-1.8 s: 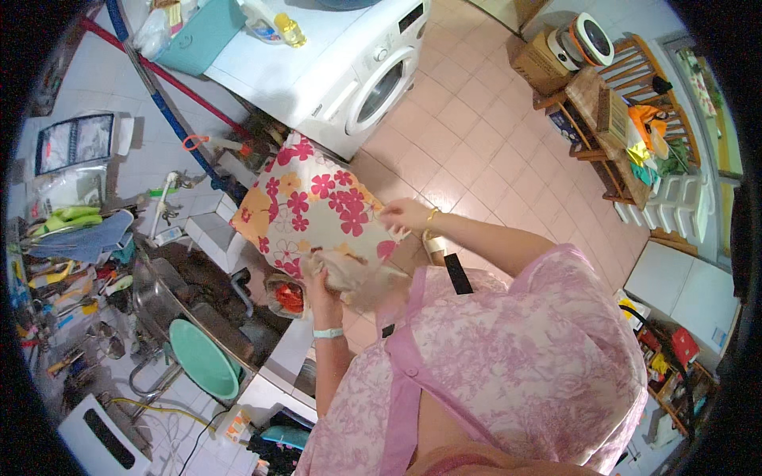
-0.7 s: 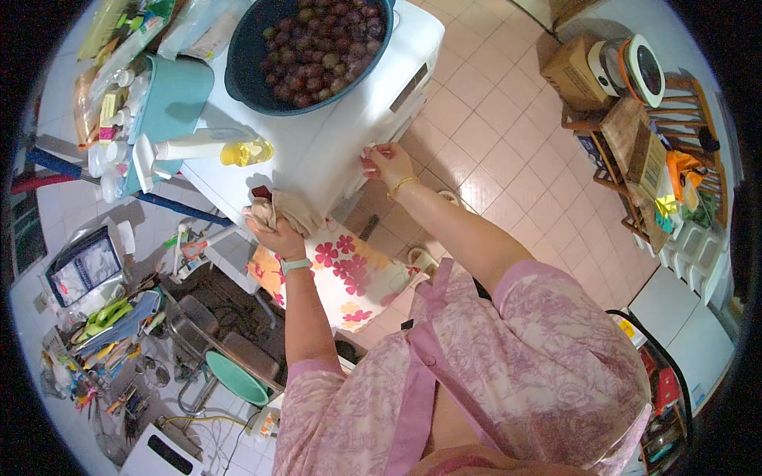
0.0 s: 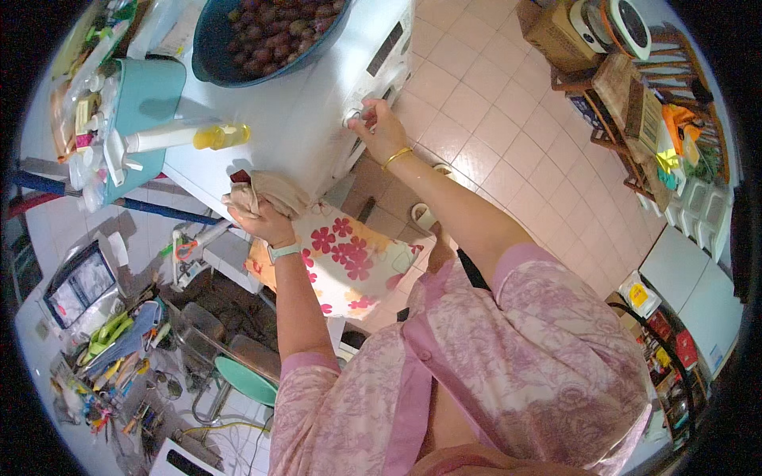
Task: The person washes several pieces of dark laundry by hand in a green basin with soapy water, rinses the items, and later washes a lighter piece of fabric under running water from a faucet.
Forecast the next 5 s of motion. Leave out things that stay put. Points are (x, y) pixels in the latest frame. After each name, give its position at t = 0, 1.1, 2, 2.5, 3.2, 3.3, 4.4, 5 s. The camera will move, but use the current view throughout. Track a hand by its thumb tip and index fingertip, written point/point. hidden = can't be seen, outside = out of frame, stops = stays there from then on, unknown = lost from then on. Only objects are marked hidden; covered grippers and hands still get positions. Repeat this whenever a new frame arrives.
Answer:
beige cloth: (269, 193) (245, 259) (424, 170) hidden hidden hidden hidden hidden
round washing machine door: hidden (377, 155) (388, 192) (388, 192) (393, 188) (395, 184) hidden hidden
left hand: (257, 194)/(231, 194) (221, 264)/(222, 256) (409, 203)/(388, 184) (413, 320)/(411, 315) (460, 315)/(456, 312) (461, 318)/(456, 315) (358, 440)/(351, 459) (364, 428)/(353, 437)
right hand: (355, 125)/(367, 112) (416, 105)/(401, 107) (440, 170)/(434, 164) (398, 119)/(398, 118) (450, 189)/(441, 179) (451, 187)/(442, 176) (311, 312)/(308, 307) (298, 366)/(296, 361)

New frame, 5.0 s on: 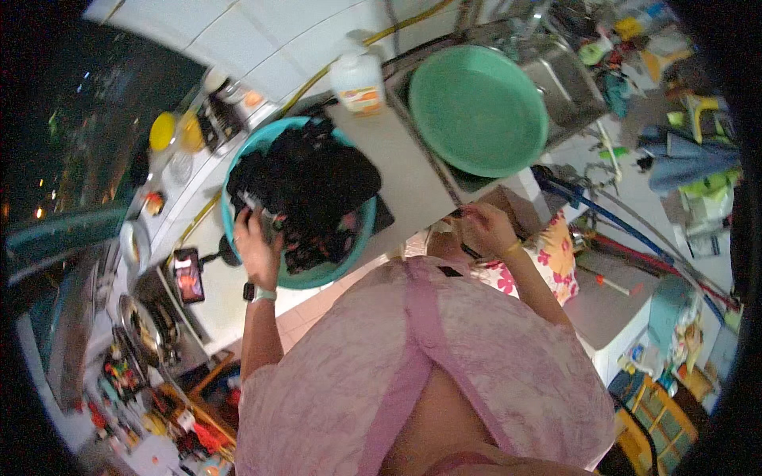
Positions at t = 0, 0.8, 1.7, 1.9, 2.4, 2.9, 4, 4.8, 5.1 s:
black garment with pink flowers: (298, 238) (295, 239) (226, 269) (162, 306) (442, 101) (461, 121) (464, 136) (454, 134) (469, 126)
left hand: (276, 236)/(258, 211) (300, 248)/(265, 236) (185, 294)/(175, 275) (113, 334)/(96, 316) (324, 113)/(320, 91) (448, 151)/(437, 120) (468, 162)/(462, 141) (429, 124)/(436, 127) (432, 125)/(449, 124)
right hand: (469, 222)/(468, 213) (493, 186)/(488, 182) (294, 235)/(259, 197) (255, 229)/(238, 211) (480, 110)/(459, 97) (485, 145)/(475, 121) (503, 93)/(499, 86) (455, 131)/(451, 121) (459, 149)/(457, 143)

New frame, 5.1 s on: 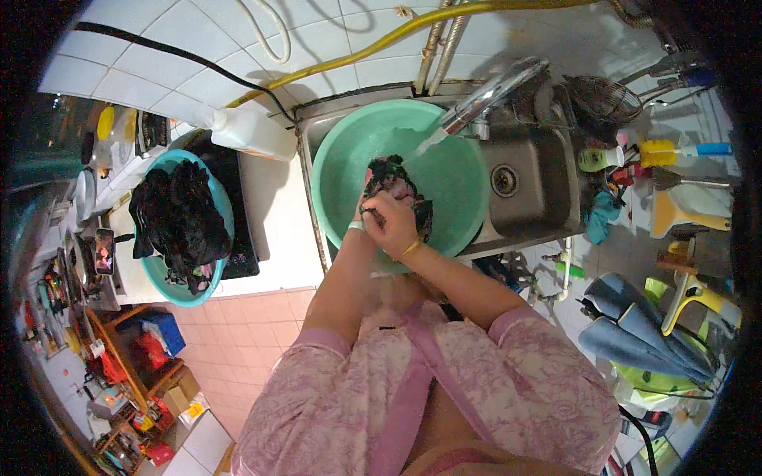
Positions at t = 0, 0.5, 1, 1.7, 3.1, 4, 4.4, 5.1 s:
black garment with pink flowers: (395, 190) (400, 196) (399, 195) (369, 202) (396, 178) (378, 174) (364, 186) (370, 187)
left hand: (367, 172)/(390, 175) (367, 206)/(359, 184) (372, 188)/(363, 180) (367, 185)/(377, 183) (274, 183)/(259, 184) (364, 182)/(356, 168) (339, 165)/(354, 171) (364, 199)/(354, 178)
right hand: (368, 215)/(370, 207) (414, 186)/(421, 167) (402, 190)/(404, 179) (365, 187)/(377, 187) (481, 202)/(493, 195) (393, 182)/(396, 173) (327, 217)/(332, 201) (407, 189)/(416, 168)

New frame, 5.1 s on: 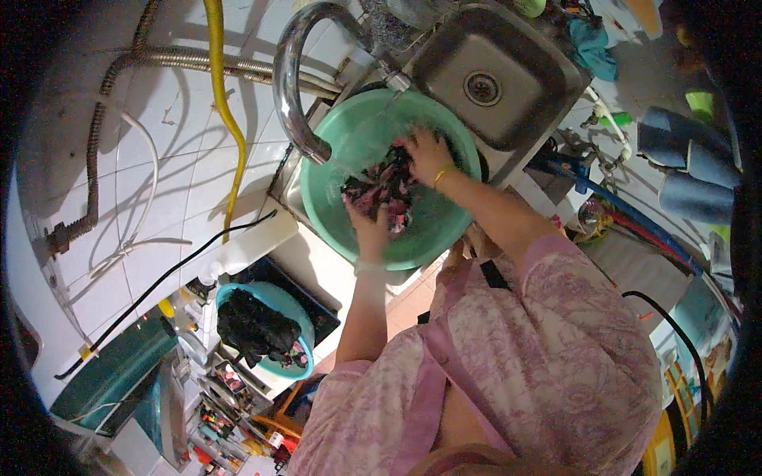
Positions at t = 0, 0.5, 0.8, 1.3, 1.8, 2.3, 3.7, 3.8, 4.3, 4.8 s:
black garment with pink flowers: (383, 188) (388, 174) (389, 185) (298, 248) (390, 183) (390, 182) (401, 170) (401, 172) (389, 189) (393, 192)
left hand: (385, 203)/(366, 192) (359, 217)/(350, 200) (328, 237)/(327, 227) (203, 320)/(204, 306) (369, 213)/(364, 198) (377, 194)/(376, 182) (389, 198)/(379, 176) (391, 202)/(383, 182) (344, 192)/(370, 182) (376, 193)/(388, 181)
right hand: (417, 163)/(408, 140) (426, 156)/(418, 147) (456, 170)/(449, 164) (394, 207)/(383, 181) (424, 188)/(410, 167) (410, 167)/(402, 158) (399, 191)/(382, 173) (399, 189)/(384, 173) (374, 213)/(371, 202) (370, 231)/(365, 216)

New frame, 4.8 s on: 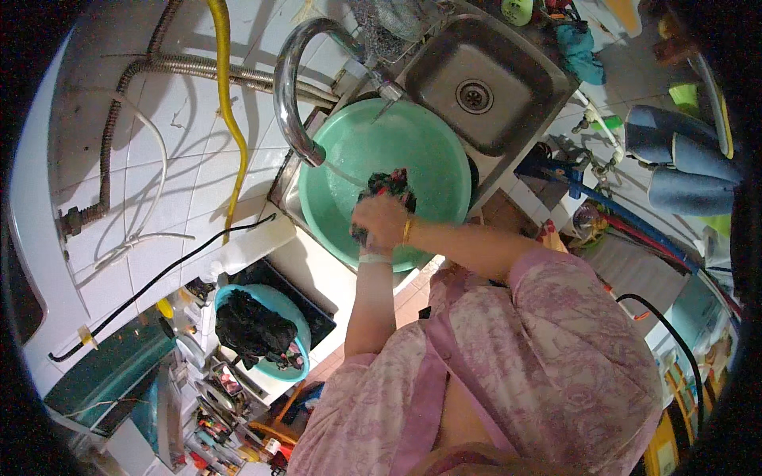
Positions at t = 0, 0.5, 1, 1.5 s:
black garment with pink flowers: (386, 200) (382, 205) (357, 206) (364, 212)
left hand: (369, 202)/(381, 190) (390, 214)/(367, 195) (352, 221)/(333, 204) (340, 241)/(343, 215)
right hand: (363, 238)/(358, 224) (391, 197)/(383, 186) (378, 131)/(378, 116) (386, 164)/(359, 201)

